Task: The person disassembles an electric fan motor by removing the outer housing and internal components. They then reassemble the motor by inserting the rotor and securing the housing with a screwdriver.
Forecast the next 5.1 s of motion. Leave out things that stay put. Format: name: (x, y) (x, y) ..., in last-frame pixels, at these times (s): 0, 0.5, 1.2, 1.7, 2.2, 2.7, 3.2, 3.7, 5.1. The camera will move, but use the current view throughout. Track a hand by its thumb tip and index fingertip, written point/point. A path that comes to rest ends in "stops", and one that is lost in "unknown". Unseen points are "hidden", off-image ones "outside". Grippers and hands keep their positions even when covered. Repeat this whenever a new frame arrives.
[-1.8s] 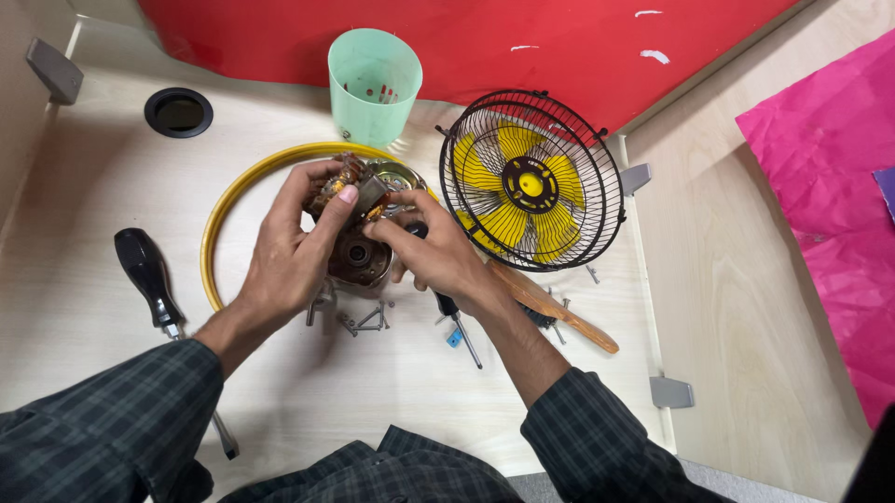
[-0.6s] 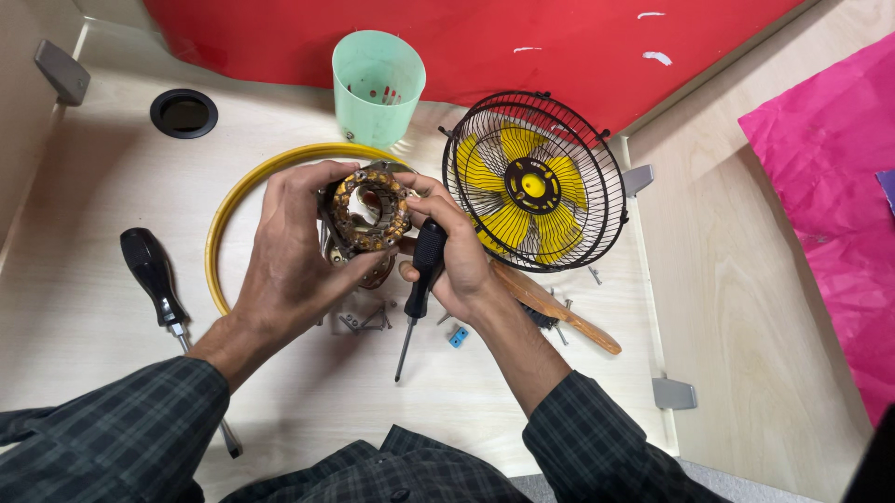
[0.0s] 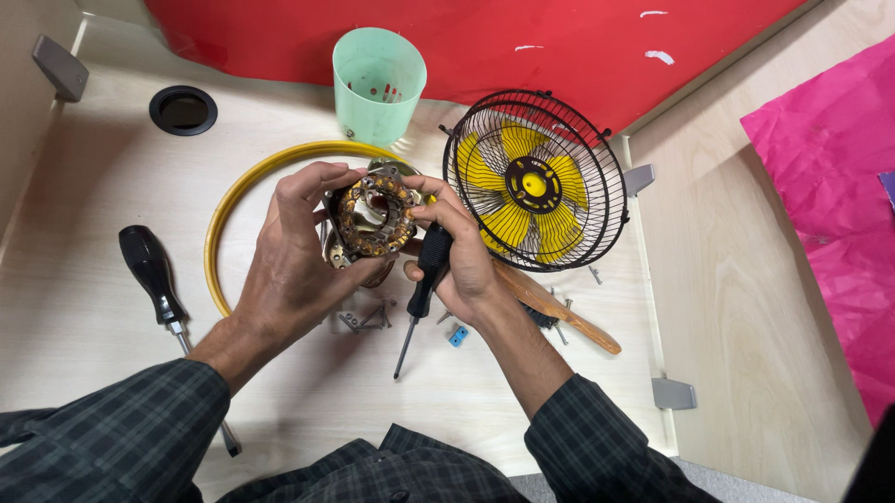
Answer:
copper-wound motor stator: (375, 215) (378, 217) (370, 214) (353, 224) (350, 220) (344, 208) (364, 224) (367, 243) (361, 257)
small black-handled screwdriver: (421, 296) (420, 296) (424, 302) (427, 306) (431, 306) (429, 305) (434, 303) (440, 307) (434, 325)
left hand: (391, 260)/(343, 173) (389, 256)/(349, 171) (347, 189)/(360, 219) (305, 205)/(371, 235) (305, 202)/(361, 229) (368, 226)/(342, 215) (370, 229)/(326, 198) (357, 258)/(330, 243) (321, 277)/(317, 259)
right hand: (421, 211)/(403, 182) (404, 218)/(405, 185) (418, 203)/(400, 206) (413, 209)/(394, 215) (412, 214)/(392, 213) (420, 188)/(390, 210) (378, 218)/(383, 226) (386, 240)/(391, 241) (382, 257)/(383, 249)

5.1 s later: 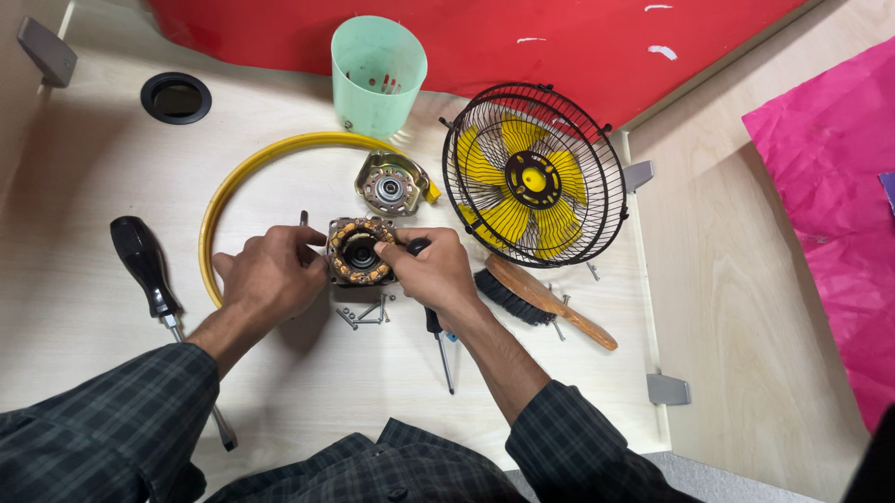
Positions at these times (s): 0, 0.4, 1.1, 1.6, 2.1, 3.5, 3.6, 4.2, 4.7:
small black-handled screwdriver: (434, 319) (446, 318) (456, 299) (414, 242) stops
left hand: (321, 269)/(316, 251) (350, 279)/(319, 242) (358, 303)/(336, 238) (365, 297)/(341, 224) (360, 292)/(346, 221) (361, 299)/(327, 270) (358, 300)/(326, 272) (347, 305)/(335, 209) (340, 296)/(338, 221)
right hand: (383, 250)/(383, 242) (381, 247)/(396, 242) (385, 230)/(406, 241) (407, 264)/(399, 219) (405, 255)/(397, 231) (386, 242)/(398, 250) stops

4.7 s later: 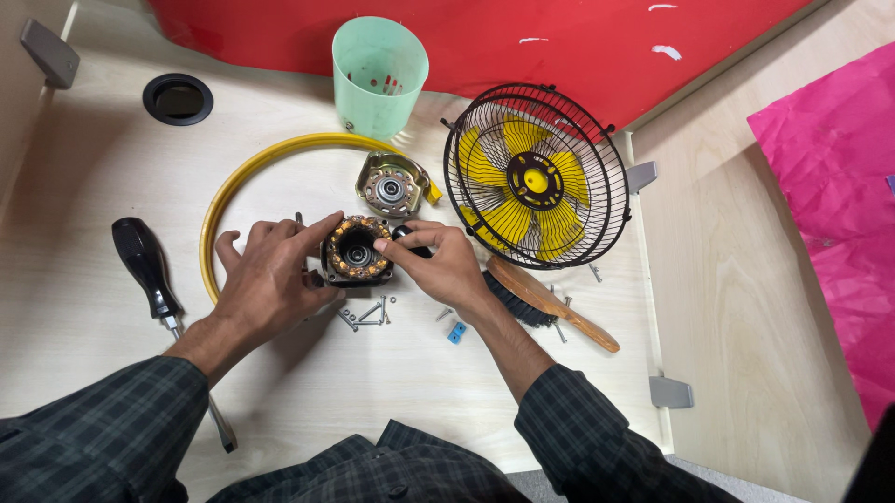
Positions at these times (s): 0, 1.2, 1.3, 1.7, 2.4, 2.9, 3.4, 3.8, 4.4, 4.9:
metal rotor with shaft: (299, 225) (299, 225) (303, 269) (296, 270) (300, 242) (362, 231) (385, 218) (388, 219) (395, 221) (356, 247)
left hand: (338, 298)/(336, 222) (307, 298)/(311, 225) (307, 300)/(307, 225) (316, 301)/(290, 213) (293, 218)/(307, 242) (389, 239)/(376, 202) (396, 257)/(376, 192) (361, 269)/(360, 229) (361, 288)/(339, 225) (360, 285)/(343, 223)
right hand: (381, 247)/(391, 253) (388, 302)/(396, 288) (391, 302)/(396, 289) (419, 268)/(419, 262) (406, 255)/(405, 244) (390, 211)/(371, 213) (398, 202)/(390, 187) (390, 211)/(387, 191) (410, 209)/(410, 199) (357, 248)/(364, 233)

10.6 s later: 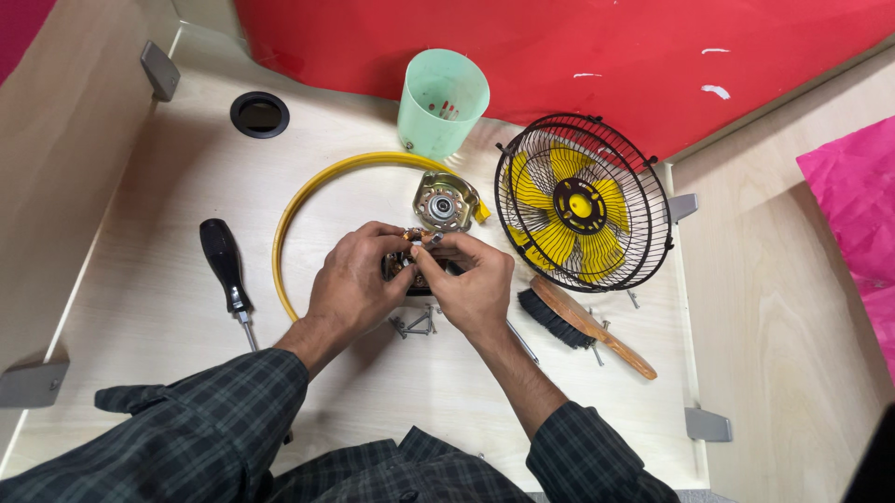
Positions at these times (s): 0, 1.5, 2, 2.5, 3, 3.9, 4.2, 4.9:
metal rotor with shaft: (414, 254) (423, 253) (433, 259) (440, 257) (429, 251) (468, 244) stops
perforated metal motor cover: (445, 203) (445, 203) (445, 203) (445, 203) (442, 197) (447, 193) (499, 157) (435, 225)
left hand: (410, 273)/(406, 251) (420, 283)/(401, 227) (425, 317)/(391, 226) (407, 307)/(394, 216) (412, 304)/(399, 226) (419, 304)/(396, 232) (398, 287)/(397, 223) (410, 194)/(430, 223)
right hand: (417, 251)/(423, 240) (443, 255)/(436, 233) (422, 247)/(430, 235) (429, 248)/(429, 221) (465, 238)/(449, 216) (460, 195)/(464, 183) (552, 152)/(549, 138) (472, 198)/(459, 193)

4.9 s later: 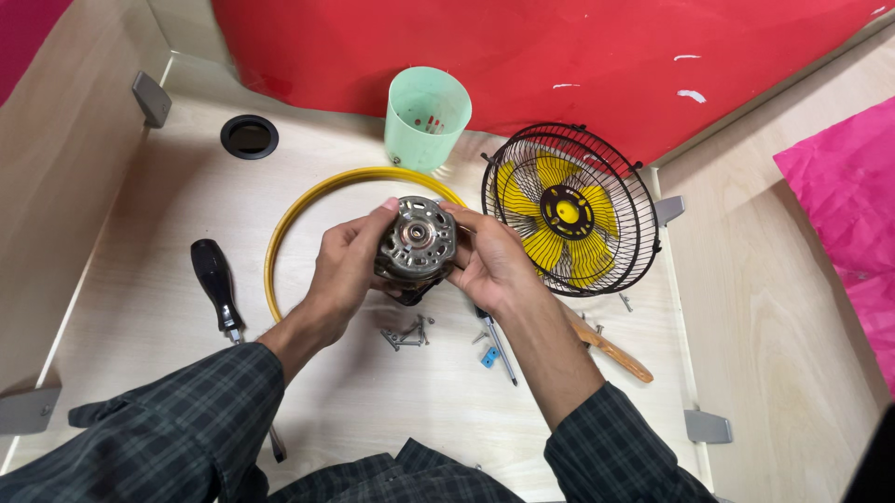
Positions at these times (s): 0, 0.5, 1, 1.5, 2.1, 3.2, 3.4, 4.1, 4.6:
metal rotor with shaft: (417, 235) (417, 235) (417, 235) (417, 235) (417, 235) (417, 235) (417, 235) (417, 235) (420, 268)
perforated metal motor cover: (417, 238) (423, 241) (422, 244) (421, 247) (416, 261) (413, 261) (410, 264) stops
left hand: (388, 209)/(412, 236) (407, 220)/(425, 237) (412, 234)/(420, 246) (414, 238)/(423, 247) (402, 263)/(396, 235) (386, 250)/(386, 255) (388, 252)/(379, 256) (387, 260)/(379, 268) (355, 261)/(377, 271)
right hand: (451, 210)/(439, 205) (448, 224)/(441, 214) (445, 228)/(439, 216) (443, 229)/(439, 215) (433, 253)/(433, 235) (432, 251)/(428, 244) (429, 256)/(430, 246) (427, 267)/(436, 226) (401, 314)/(426, 239)

